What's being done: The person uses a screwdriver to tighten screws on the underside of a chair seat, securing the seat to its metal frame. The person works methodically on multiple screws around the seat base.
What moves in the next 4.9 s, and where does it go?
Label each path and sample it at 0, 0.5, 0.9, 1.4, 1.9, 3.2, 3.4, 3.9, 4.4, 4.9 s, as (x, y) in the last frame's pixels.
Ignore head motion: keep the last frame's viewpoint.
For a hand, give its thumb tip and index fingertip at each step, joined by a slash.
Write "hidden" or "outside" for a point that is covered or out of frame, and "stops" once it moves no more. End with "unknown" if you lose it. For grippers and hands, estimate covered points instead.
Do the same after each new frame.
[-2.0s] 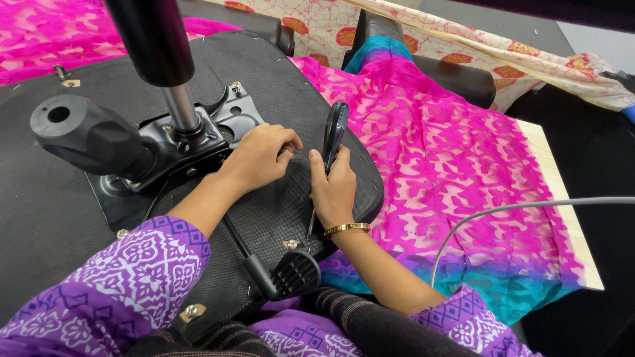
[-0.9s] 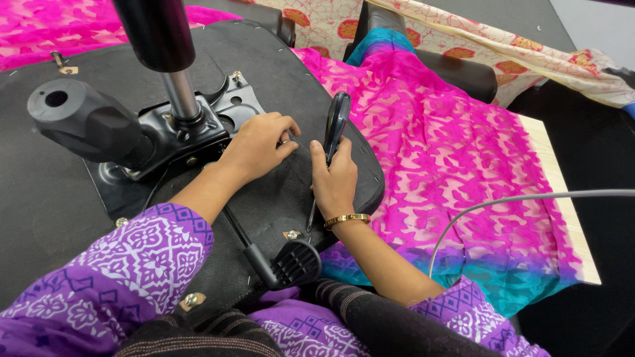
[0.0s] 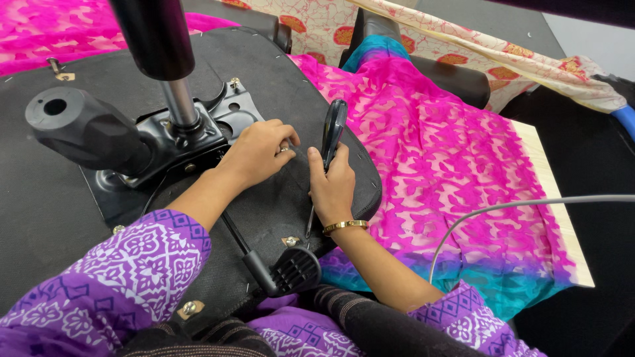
left hand: (290, 155)/(293, 144) (291, 150)/(293, 142) (290, 157)/(297, 147) (293, 156)/(295, 141) (289, 150)/(298, 144) (292, 151)/(294, 144) (294, 148)/(295, 143) (293, 146)/(291, 142) (293, 151)/(286, 147) (287, 138)/(276, 144)

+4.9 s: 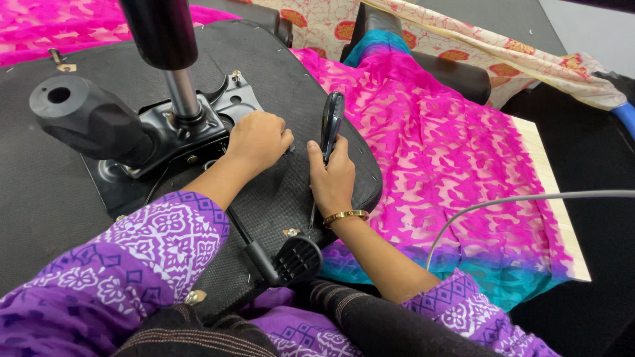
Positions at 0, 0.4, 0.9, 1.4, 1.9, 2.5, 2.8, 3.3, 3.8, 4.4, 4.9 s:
black-handled screwdriver: (327, 150) (328, 150) (327, 151) (327, 149) (327, 146) (344, 144) (338, 147) (340, 151) (335, 151) (337, 152) (331, 154)
left hand: (287, 131)/(276, 138) (292, 143)/(283, 139) (292, 142)/(284, 135) (291, 129)/(273, 130) (291, 140)/(282, 136) (288, 145)/(283, 142) (297, 132)/(278, 133) (297, 144)/(281, 139) (299, 142)/(282, 140) (304, 145)/(287, 141) (301, 145)/(291, 141)
right hand: (310, 143)/(327, 139) (312, 141)/(329, 137) (311, 141)/(326, 140) (311, 139)/(326, 137) (323, 138)/(316, 132) (346, 132)/(343, 122) (335, 136)/(332, 135) (334, 141)/(332, 133) (330, 143)/(331, 133) (331, 143)/(330, 133) (326, 147)/(328, 133)

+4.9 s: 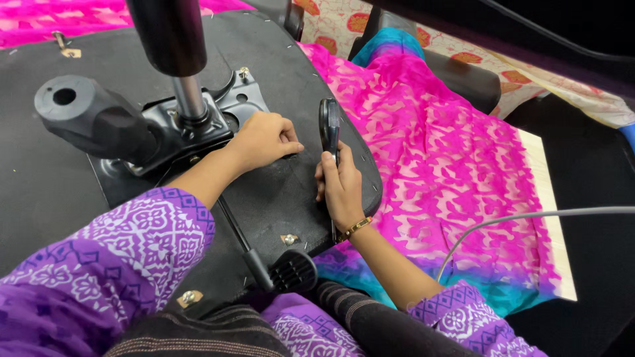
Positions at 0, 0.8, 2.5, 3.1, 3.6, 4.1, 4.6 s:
black-handled screwdriver: (330, 161) (333, 164) (301, 202) stops
right hand: (326, 154)/(330, 140) (328, 156)/(330, 145) (324, 139)/(341, 119) (351, 131)/(370, 151) (344, 120)/(365, 144) (346, 124)/(368, 151) (356, 145)/(373, 175)

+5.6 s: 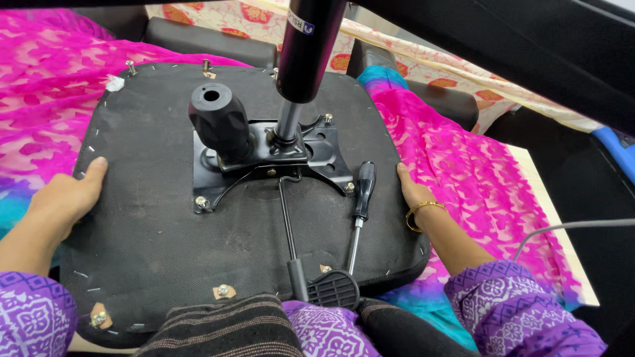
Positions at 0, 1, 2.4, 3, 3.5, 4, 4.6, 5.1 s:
black-handled screwdriver: (360, 215) (373, 218) (374, 227) (372, 226) (366, 232) (367, 229) (368, 234) (375, 236)
black office chair seat with metal mount: (236, 169) (247, 177) stops
small silver screw: (325, 269) hidden hidden (326, 257) stops
left hand: (104, 162)/(72, 186) (284, 209)/(279, 200) (330, 263)/(326, 243) (334, 267)/(332, 256) stops
right hand: (402, 166)/(414, 190) (339, 197)/(364, 154) (402, 151)/(370, 182) (394, 165)/(363, 199) (386, 173)/(356, 206) (383, 171)/(350, 208) (381, 192)/(347, 196) (398, 184)/(371, 213)

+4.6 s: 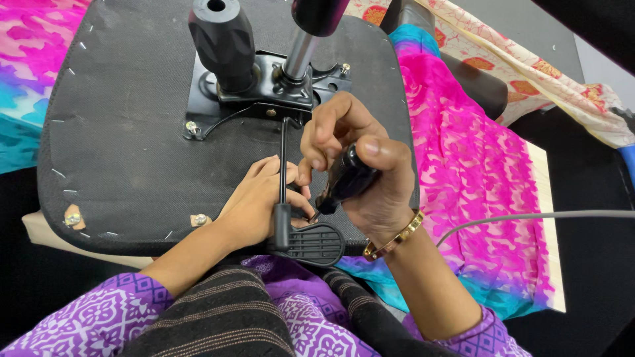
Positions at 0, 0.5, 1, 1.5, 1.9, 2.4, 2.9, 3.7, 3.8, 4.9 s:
black-handled screwdriver: (341, 185) (350, 191) (346, 189) (326, 190) (335, 181) (332, 178) (333, 186) (333, 199) (330, 199) (329, 176)
right hand: (366, 142)/(332, 146) (389, 141)/(354, 171) (379, 135)/(352, 167) (335, 122)/(317, 169) (357, 116)/(334, 170) (340, 124)/(340, 119) (351, 145)/(339, 139) (372, 164)/(338, 172) (362, 158)/(332, 175) (368, 153)/(334, 139)

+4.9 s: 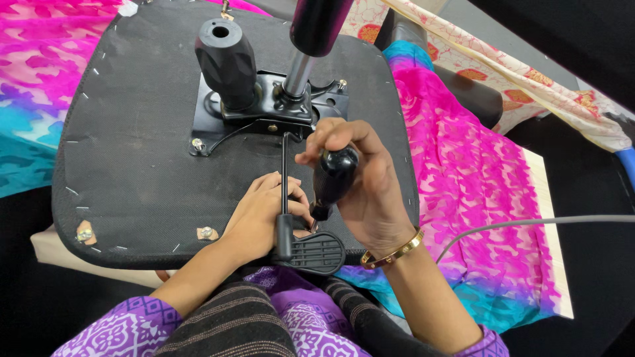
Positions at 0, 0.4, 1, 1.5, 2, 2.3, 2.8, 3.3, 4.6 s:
black-handled screwdriver: (330, 186) (332, 180) (333, 176) (332, 177) (338, 175) (337, 174) (340, 171) (336, 174) (333, 173)
right hand: (366, 164)/(334, 151) (375, 131)/(334, 141) (386, 137)/(342, 124) (380, 136)/(338, 126) (378, 141)/(344, 124) (381, 139)/(341, 113) (387, 136)/(347, 111) (382, 135)/(343, 117) (374, 133)/(342, 124)

